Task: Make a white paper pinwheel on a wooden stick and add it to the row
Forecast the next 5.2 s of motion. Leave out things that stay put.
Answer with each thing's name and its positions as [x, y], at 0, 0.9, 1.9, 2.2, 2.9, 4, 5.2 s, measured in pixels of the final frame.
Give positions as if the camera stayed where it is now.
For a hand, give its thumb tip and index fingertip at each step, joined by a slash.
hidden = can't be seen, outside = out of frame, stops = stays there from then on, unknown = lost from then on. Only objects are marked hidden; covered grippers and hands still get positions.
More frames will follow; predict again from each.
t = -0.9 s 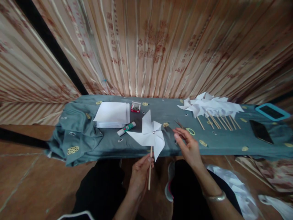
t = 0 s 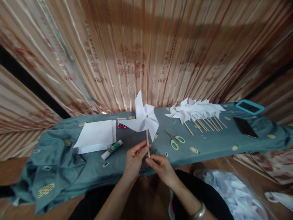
white paper pinwheel on a wooden stick: [146, 120] [154, 129] [150, 125] [151, 125] [154, 128] stops
left hand: [149, 146]/[148, 141] [152, 156]/[152, 153] [152, 151]/[151, 148] [153, 152]/[152, 148] [152, 155]/[152, 152] [152, 153]/[152, 149] [151, 155]/[152, 152]
right hand: [146, 159]/[146, 166] [172, 128]/[170, 126] [159, 141]/[158, 147] [157, 145]/[155, 149] [174, 131]/[174, 128] [155, 148]/[154, 150] [168, 136]/[167, 137]

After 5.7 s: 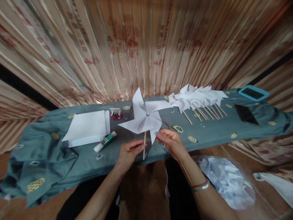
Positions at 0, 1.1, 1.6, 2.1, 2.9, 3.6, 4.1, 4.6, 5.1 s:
right hand: [156, 134]/[156, 137] [173, 123]/[173, 119] [166, 130]/[165, 130] [156, 138]/[155, 140] [149, 145]/[144, 152] [167, 126]/[167, 124] [163, 131]/[163, 131] [157, 137]/[157, 139] [146, 142]/[144, 144]

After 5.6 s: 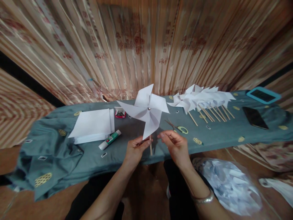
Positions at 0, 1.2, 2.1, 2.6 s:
white paper pinwheel on a wooden stick: [149, 112] [171, 92] [178, 104] [178, 104]
right hand: [160, 135]/[158, 137] [172, 115]/[170, 116] [183, 114]/[184, 115] [184, 115]/[185, 116]

